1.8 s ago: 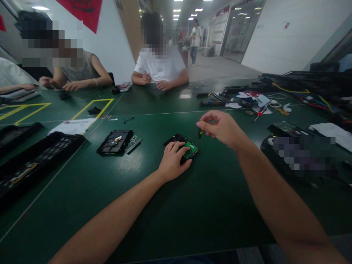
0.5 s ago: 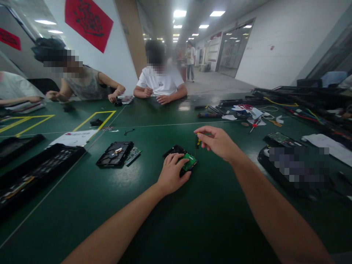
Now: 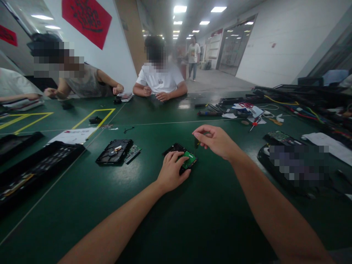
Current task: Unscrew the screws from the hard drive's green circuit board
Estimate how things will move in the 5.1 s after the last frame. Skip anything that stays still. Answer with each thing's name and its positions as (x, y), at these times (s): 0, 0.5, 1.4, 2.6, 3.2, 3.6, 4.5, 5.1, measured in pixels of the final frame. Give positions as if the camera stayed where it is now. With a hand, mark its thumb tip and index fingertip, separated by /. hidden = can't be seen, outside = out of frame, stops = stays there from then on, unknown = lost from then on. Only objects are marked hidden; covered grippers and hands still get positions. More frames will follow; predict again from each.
left hand: (188, 170)/(190, 158) (189, 170)/(189, 158) (188, 170)/(189, 158) (189, 171)/(189, 156) (191, 170)/(189, 156) (171, 148)/(172, 147) (180, 155)/(181, 156) (180, 159)/(183, 160)
right hand: (194, 134)/(194, 136) (193, 136)/(196, 136) (195, 134)/(195, 134) (197, 132)/(195, 132) (197, 132)/(197, 132) stops

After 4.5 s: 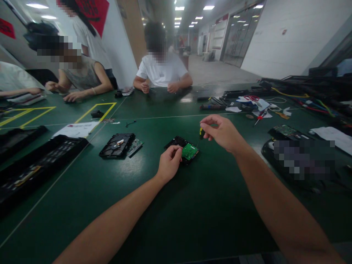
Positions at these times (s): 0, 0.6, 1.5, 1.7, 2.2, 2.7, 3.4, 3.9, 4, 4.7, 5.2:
left hand: (182, 149)/(183, 150) (182, 153)/(186, 154) (190, 160)/(192, 152) stops

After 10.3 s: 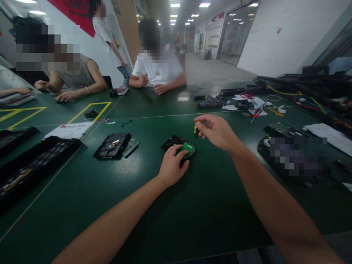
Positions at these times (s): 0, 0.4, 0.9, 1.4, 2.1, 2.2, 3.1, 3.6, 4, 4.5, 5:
yellow and black screwdriver: (196, 132) (196, 135) (196, 133) (196, 131) (197, 133) (197, 133) (196, 133) (196, 130) (198, 126) (201, 118) (194, 119)
hard drive with green circuit board: (179, 147) (180, 148) (179, 148) (179, 148) (179, 148) (179, 147) (180, 148) (180, 148) (179, 147) (181, 141) (181, 140)
right hand: (194, 124)/(193, 123) (192, 127)/(196, 127) (194, 123)/(193, 125) (195, 122)/(194, 123) (194, 123)/(195, 123) (195, 122)/(194, 124) (195, 124)/(194, 124) (195, 122)/(194, 122) (193, 124)/(190, 121) (195, 115)/(194, 113) (192, 111)/(190, 115)

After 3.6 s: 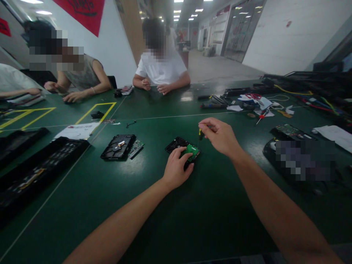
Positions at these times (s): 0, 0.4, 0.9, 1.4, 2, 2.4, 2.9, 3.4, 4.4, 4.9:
yellow and black screwdriver: (201, 134) (203, 130) (206, 121) (198, 122) (197, 123) (197, 125) (201, 127) stops
hard drive with green circuit board: (184, 150) (183, 149) (185, 144) stops
left hand: (191, 164)/(193, 154) (190, 164)/(192, 154) (190, 158)/(194, 148) stops
right hand: (199, 126)/(199, 126) (197, 128)/(194, 125) (199, 119)/(199, 116) (197, 114)/(195, 118) (196, 117)/(197, 119) (197, 120)/(196, 120) (200, 120)/(201, 121) (203, 121)/(201, 123) (202, 122)/(202, 124) (202, 123)/(197, 123)

